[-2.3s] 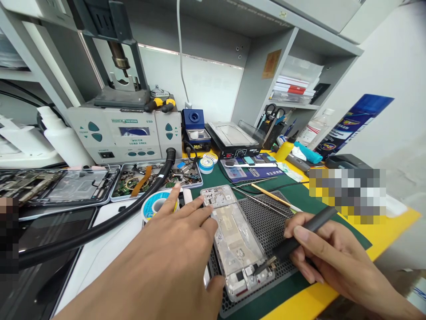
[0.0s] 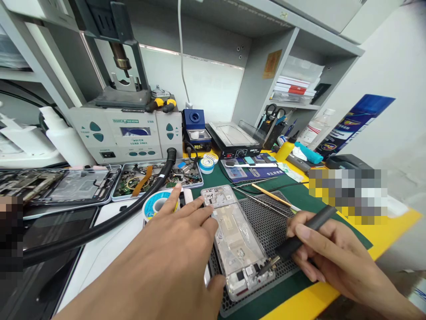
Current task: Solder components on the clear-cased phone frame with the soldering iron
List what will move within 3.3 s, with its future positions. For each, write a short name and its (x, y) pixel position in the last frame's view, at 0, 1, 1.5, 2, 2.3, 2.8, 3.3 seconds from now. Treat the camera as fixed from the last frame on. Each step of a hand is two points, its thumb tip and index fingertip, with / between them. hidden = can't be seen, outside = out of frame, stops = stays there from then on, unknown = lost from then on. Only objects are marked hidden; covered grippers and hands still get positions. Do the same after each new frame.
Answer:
black soldering iron: (298, 239) (325, 242) (327, 251) (328, 254) (326, 248) (292, 221) (273, 209)
left hand: (207, 274)/(217, 226) (216, 265)/(228, 233) (217, 270)/(220, 227) (213, 265)/(224, 230) (214, 266)/(225, 232) (209, 263)/(222, 229) (203, 245)/(222, 221)
right hand: (294, 226)/(288, 241) (304, 238)/(298, 252) (307, 239)/(312, 269) (307, 238)/(308, 268) (309, 238)/(314, 263) (281, 212)/(274, 222) (264, 203)/(258, 211)

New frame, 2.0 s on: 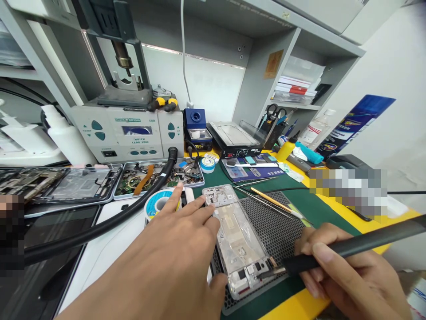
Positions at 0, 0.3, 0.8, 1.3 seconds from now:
black soldering iron: (329, 252) (327, 247) (294, 221) (274, 208)
left hand: (215, 264)/(225, 229) (216, 265)/(226, 231) (211, 262)/(223, 228) (205, 243)/(223, 220)
right hand: (309, 237)/(310, 267) (310, 237)/(315, 262) (283, 211)/(276, 222) (265, 203)/(260, 210)

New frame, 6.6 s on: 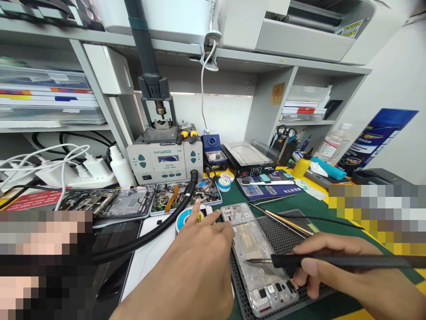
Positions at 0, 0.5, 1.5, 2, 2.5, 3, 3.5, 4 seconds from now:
black soldering iron: (318, 265) (318, 269) (301, 243) (292, 236) stops

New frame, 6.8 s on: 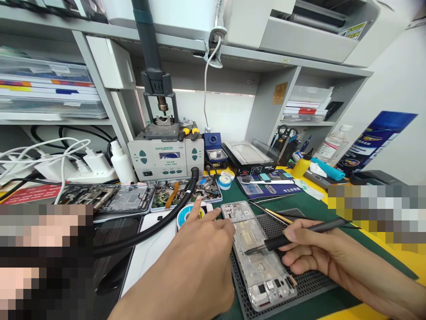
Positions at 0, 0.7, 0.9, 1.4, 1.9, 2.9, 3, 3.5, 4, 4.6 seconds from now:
black soldering iron: (294, 237) (296, 240) (294, 240) (296, 240) (302, 242) stops
right hand: (278, 233)/(284, 236) (282, 233)/(288, 240) (281, 232)/(288, 241) (282, 233)/(290, 242) (288, 233)/(294, 246) (283, 233)/(289, 246) (282, 232)/(289, 245) (284, 232)/(288, 244) (283, 230)/(288, 245) (283, 234)/(289, 249)

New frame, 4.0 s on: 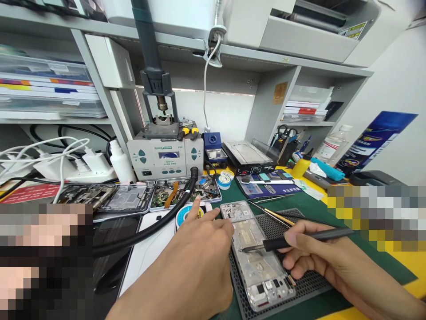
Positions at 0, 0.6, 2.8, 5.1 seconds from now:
black soldering iron: (296, 240) (297, 243) (310, 249) hidden
left hand: (225, 246)/(235, 257) (225, 249)/(234, 258) (228, 249)/(239, 252) (221, 255)/(229, 257)
right hand: (282, 230)/(287, 244) (282, 234)/(288, 249) (297, 233)/(293, 249) unknown

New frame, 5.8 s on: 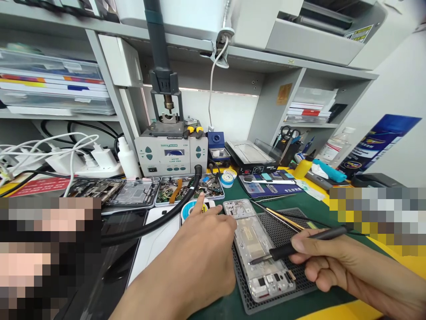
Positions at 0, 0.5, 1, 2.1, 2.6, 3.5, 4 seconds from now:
black soldering iron: (300, 245) (304, 244) (337, 293) (311, 210) (304, 219) (295, 219) (295, 220)
left hand: (222, 250)/(233, 248) (223, 250)/(233, 248) (223, 251)/(232, 247) (231, 221)/(232, 232) (241, 233)/(242, 245) (243, 256)/(238, 259) (244, 271)/(239, 260)
right hand: (284, 242)/(290, 249) (287, 242)/(291, 246) (310, 286)/(318, 287) (301, 213)/(307, 224) (286, 226)/(292, 233) (281, 232)/(287, 237) (280, 232)/(287, 236)

